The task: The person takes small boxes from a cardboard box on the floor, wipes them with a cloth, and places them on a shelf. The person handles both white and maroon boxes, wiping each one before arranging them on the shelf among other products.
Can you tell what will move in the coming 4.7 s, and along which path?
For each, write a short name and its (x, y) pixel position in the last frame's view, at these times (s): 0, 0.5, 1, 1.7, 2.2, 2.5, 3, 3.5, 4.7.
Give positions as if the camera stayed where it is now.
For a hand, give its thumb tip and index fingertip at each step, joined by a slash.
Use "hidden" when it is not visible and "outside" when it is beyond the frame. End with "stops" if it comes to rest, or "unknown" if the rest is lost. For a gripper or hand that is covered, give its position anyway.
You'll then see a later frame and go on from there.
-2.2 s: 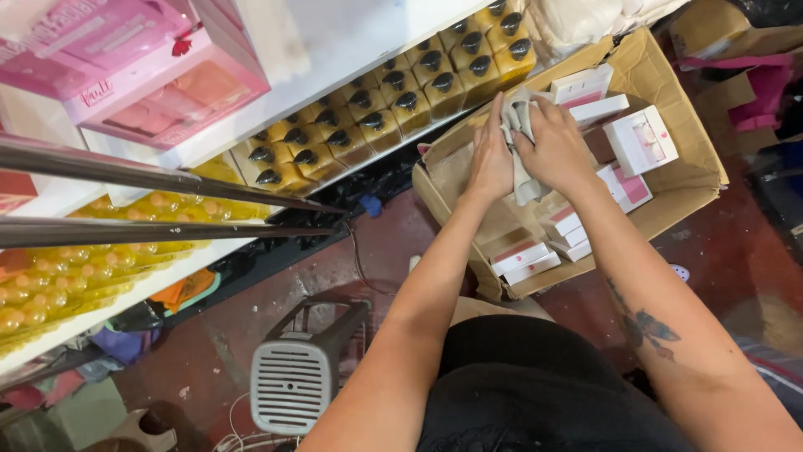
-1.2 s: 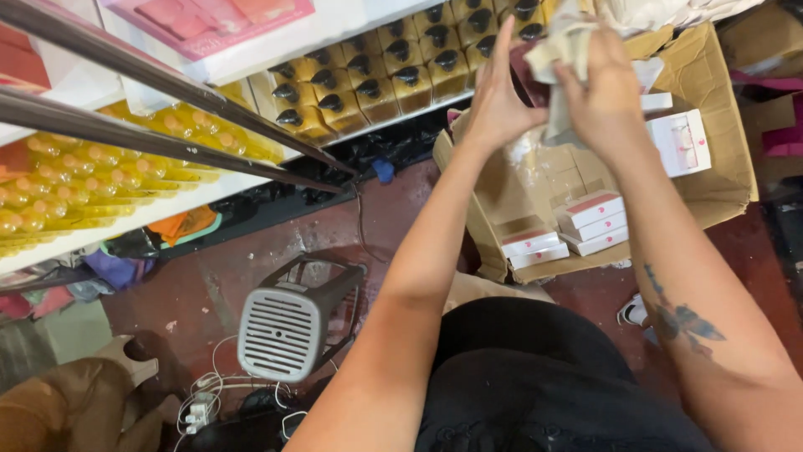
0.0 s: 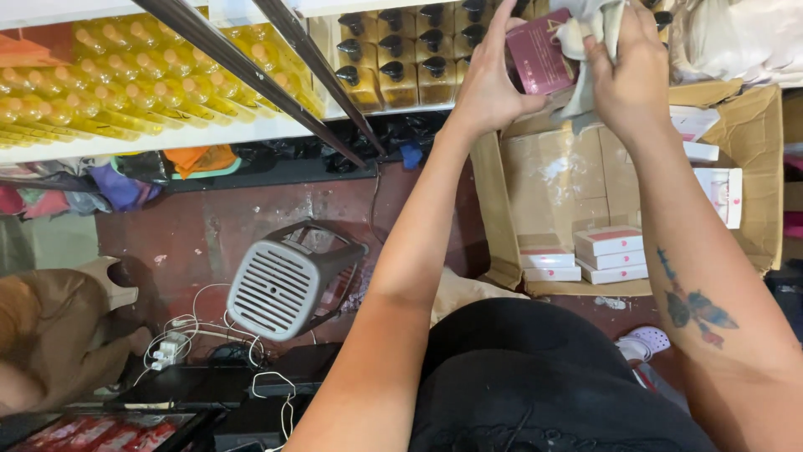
maroon box: (542, 54) (614, 60) (686, 66) (742, 105) (668, 108) (713, 104) (752, 139) (762, 136) (632, 114)
off-white cloth: (592, 53) (597, 57) (740, 68) (779, 94) (780, 96) (775, 118) (740, 181) outside (682, 101)
left hand: (545, 98)/outside (589, 69)/outside (676, 114)/outside (737, 150)/(754, 36) (700, 103)/(656, 90) (726, 118)/(674, 97) (739, 133)/(699, 95) (755, 116)/(702, 108) (651, 99)/(616, 94)
right hand: (593, 46)/(605, 14) (587, 69)/(611, 23) (734, 73)/(771, 41) (776, 79)/outside (739, 119)/(772, 87) (796, 108)/outside (793, 149)/(755, 121) outside (681, 94)/(718, 64)

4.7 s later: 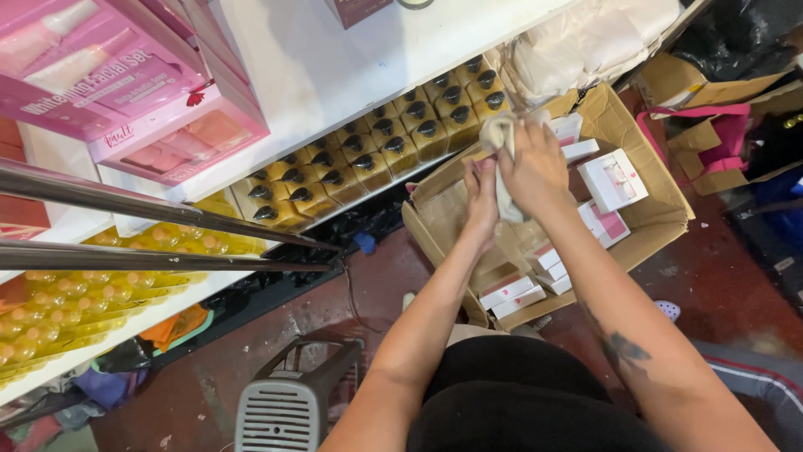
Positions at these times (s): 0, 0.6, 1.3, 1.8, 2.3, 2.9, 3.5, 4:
maroon box: (484, 171) (506, 163) (537, 152) (500, 161) (494, 176) (461, 155) (471, 157) (469, 198)
off-white cloth: (506, 157) (515, 154) (547, 208) (522, 155) (506, 161) (521, 157) (508, 173) (491, 169)
left hand: (487, 160)/(470, 157) (493, 134)/(472, 123) (501, 132)/(489, 119) (482, 142)/(474, 152) (480, 151)/(503, 153) (424, 153)/(468, 143) (442, 150)/(478, 141) (451, 169)/(481, 152)
right hand: (501, 153)/(517, 122) (517, 188)/(517, 148) (581, 147)/(546, 145) (511, 180)/(523, 151) (504, 149)/(496, 119) (524, 173)/(520, 140) (527, 207)/(501, 189) (492, 197)/(481, 151)

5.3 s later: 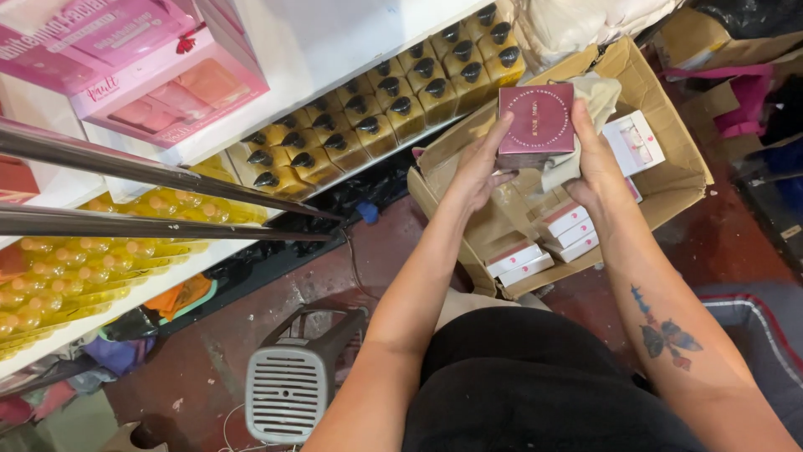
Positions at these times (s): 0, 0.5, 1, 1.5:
maroon box: (536, 126) (486, 151) (471, 79) (424, 19)
off-white cloth: (583, 126) (504, 106) (523, 93) (448, 60)
left hand: (509, 120)/(514, 133) (481, 118)/(487, 114) (428, 70)/(431, 62) outside/(392, 7)
right hand: (582, 103)/(559, 102) (502, 132)/(510, 94) (536, 47)/(539, 41) (433, 30)/(438, 23)

